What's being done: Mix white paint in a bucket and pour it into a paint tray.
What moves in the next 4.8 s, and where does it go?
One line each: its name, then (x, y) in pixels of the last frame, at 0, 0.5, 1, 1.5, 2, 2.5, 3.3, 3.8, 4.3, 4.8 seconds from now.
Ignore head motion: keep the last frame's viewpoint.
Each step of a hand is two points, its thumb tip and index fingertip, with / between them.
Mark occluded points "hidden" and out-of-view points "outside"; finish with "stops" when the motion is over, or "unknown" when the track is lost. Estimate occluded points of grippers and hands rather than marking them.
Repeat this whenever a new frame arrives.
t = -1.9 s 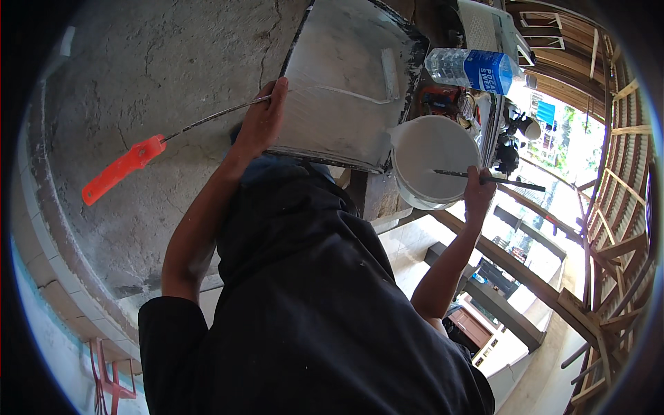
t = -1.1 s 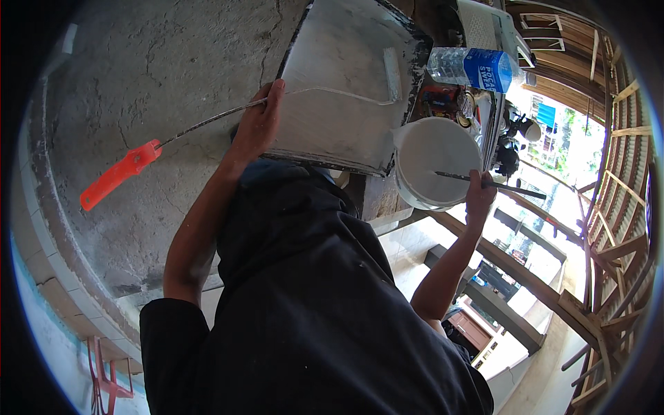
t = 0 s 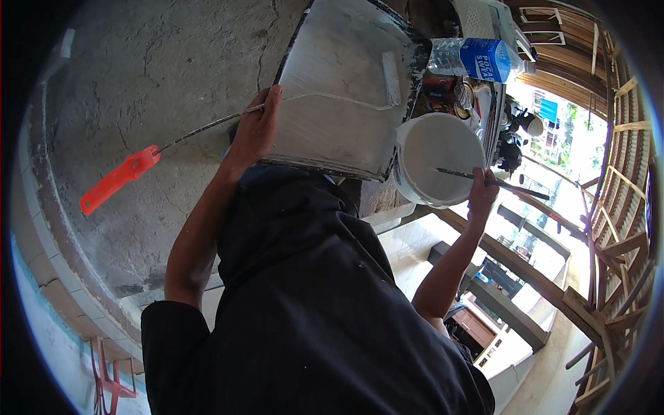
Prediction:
paint roller with orange handle: (234, 115) (235, 115) (235, 113) (236, 112) (237, 113) (237, 113) (241, 112) (247, 112) (257, 114) (260, 118)
thin dark stirring stick: (493, 182) (492, 184) (491, 188) (491, 188) (491, 188) (491, 189) (493, 193) (490, 194) (485, 195) (484, 199)

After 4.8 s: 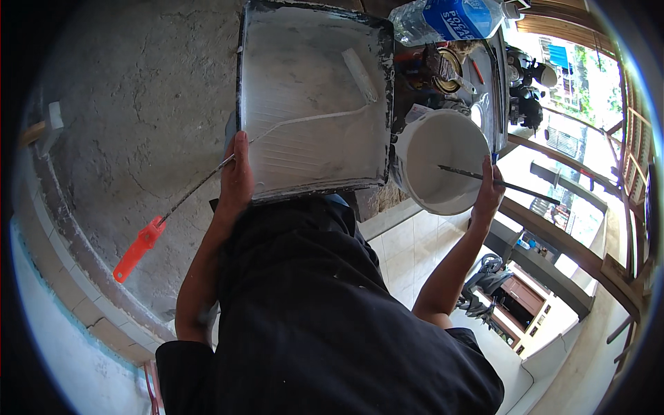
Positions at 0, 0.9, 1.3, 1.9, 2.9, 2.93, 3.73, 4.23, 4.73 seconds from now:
white Avitex paint bucket: (441, 162) (444, 163) (444, 163) (443, 164) (443, 166) (443, 166) (440, 166) (435, 170) (428, 265)
thin dark stirring stick: (499, 183) (500, 183) (502, 182) (498, 182) (495, 183) (495, 183) (490, 181) (483, 186) (457, 276)
left hand: (239, 134)/(253, 133) (241, 134)/(257, 133) (242, 129)/(257, 128) (241, 133)/(254, 129) (251, 148)/(250, 134) (252, 150)/(250, 134) (243, 135)/(251, 129) (241, 142)/(238, 134) (232, 132)/(233, 127)
right hand: (489, 160)/(481, 170) (489, 163)/(484, 164) (489, 162)/(484, 160) (488, 161)/(482, 176) (489, 164)/(481, 159) (487, 164)/(481, 158) (489, 162)/(476, 160) (484, 169)/(470, 166) (502, 196)/(501, 196)

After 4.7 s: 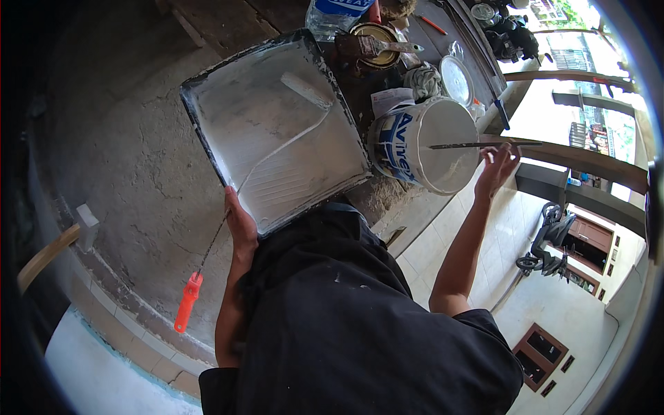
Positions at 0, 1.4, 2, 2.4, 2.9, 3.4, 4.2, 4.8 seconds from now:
black paint-coated tray: (278, 133) (254, 110) (272, 99) (271, 97) (279, 94) (278, 93) (277, 87) (282, 93)
paint roller with orange handle: (237, 197) (218, 173) (227, 171) (229, 168) (234, 169) (234, 168) (245, 163) (244, 171)
large clear bottle with blue label: (338, 12) (338, 12) (338, 12) (338, 12) (428, 110) (425, 109) (443, 201) (430, 243)
white and blue bottle cap: outside outside outside outside (476, 99) (468, 90) (496, 204) (479, 243)
left hand: (226, 190)/(230, 182) (210, 180)/(215, 161) (221, 171)/(231, 153) (221, 167)/(236, 149) (230, 164)/(248, 146) (228, 165)/(241, 143) (261, 165)/(269, 154) (271, 210)/(263, 214)
right hand: (507, 147)/(510, 146) (437, 171)/(446, 161) (375, 207)/(389, 195) (371, 197)/(400, 185) (426, 141)/(485, 153) (430, 144)/(480, 142) (437, 263)/(498, 239) (416, 297)/(482, 260)

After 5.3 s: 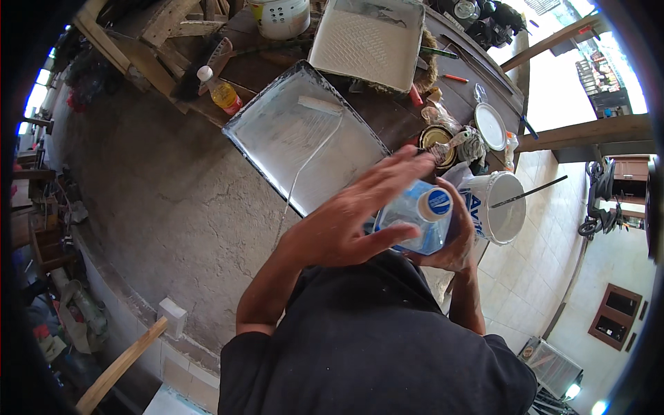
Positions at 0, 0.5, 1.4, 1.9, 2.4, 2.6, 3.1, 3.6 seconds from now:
black paint-coated tray: (307, 140) (307, 140) (307, 140) (307, 140) (307, 140) (307, 140) (300, 140) (293, 142)
paint roller with orange handle: (289, 197) (289, 197) (289, 197) (289, 197) (289, 197) (289, 197) (275, 183) (254, 178)
large clear bottle with blue label: (415, 216) (418, 221) (409, 223) (418, 205) (417, 195) (418, 192) (412, 184) (409, 192)
white and blue bottle cap: (436, 203) (426, 206) (409, 202) (338, 119) hidden hidden hidden hidden
left hand: (414, 225)/(424, 167) (445, 225)/(443, 175) (420, 227)/(428, 184) (324, 118)/(344, 119) (230, 174)/(241, 182) (255, 180)/(263, 184) (294, 197)/(288, 186) (296, 192)/(298, 182)
right hand: (409, 255)/(440, 181) (403, 253)/(435, 190) (391, 249)/(427, 190) (405, 228)/(452, 184) (400, 215)/(449, 176) (396, 207)/(450, 179) (400, 197)/(443, 158) (397, 198)/(421, 150)

